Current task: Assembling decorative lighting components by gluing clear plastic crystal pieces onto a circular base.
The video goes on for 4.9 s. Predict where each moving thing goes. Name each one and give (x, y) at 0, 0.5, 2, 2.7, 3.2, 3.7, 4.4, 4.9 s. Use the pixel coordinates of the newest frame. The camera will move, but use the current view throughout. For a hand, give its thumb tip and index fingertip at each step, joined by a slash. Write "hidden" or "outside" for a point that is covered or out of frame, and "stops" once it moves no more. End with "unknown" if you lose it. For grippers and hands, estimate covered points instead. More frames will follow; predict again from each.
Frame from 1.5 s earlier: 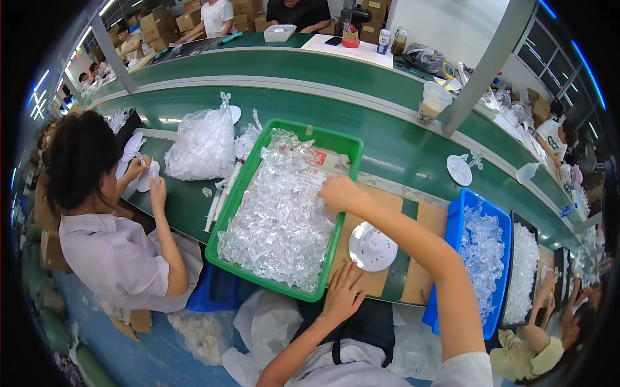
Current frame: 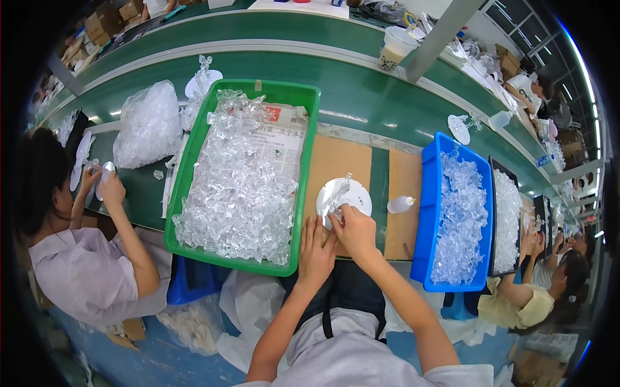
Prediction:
small glue bottle with yellow nozzle: (400, 204) (400, 204) (400, 204) (400, 204) (392, 212) (348, 264) (355, 260) (354, 263)
right hand: (331, 216)/(342, 215) (448, 192)/(448, 186) (361, 232)/(358, 221) (344, 234)/(340, 225) (380, 222)/(397, 205) (339, 275)/(347, 254) (346, 269)/(355, 251) (344, 274)/(354, 254)

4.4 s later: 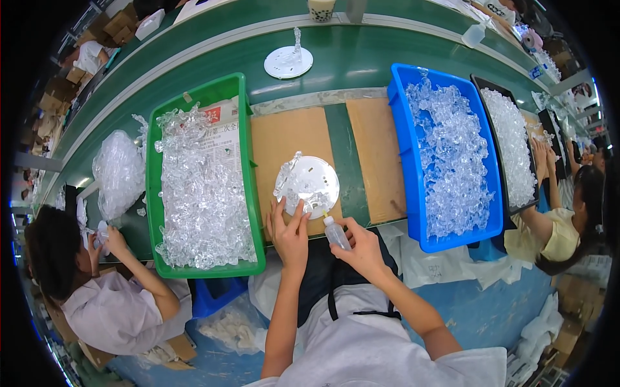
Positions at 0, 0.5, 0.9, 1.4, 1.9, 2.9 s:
small glue bottle with yellow nozzle: (336, 235) (335, 240) (334, 237) (318, 241) (314, 234) hidden
right hand: (334, 245)/(340, 223) (332, 251)/(338, 227) (331, 246)/(337, 223) (315, 252)/(319, 225) (313, 246)/(317, 222) (301, 168)/(279, 169)

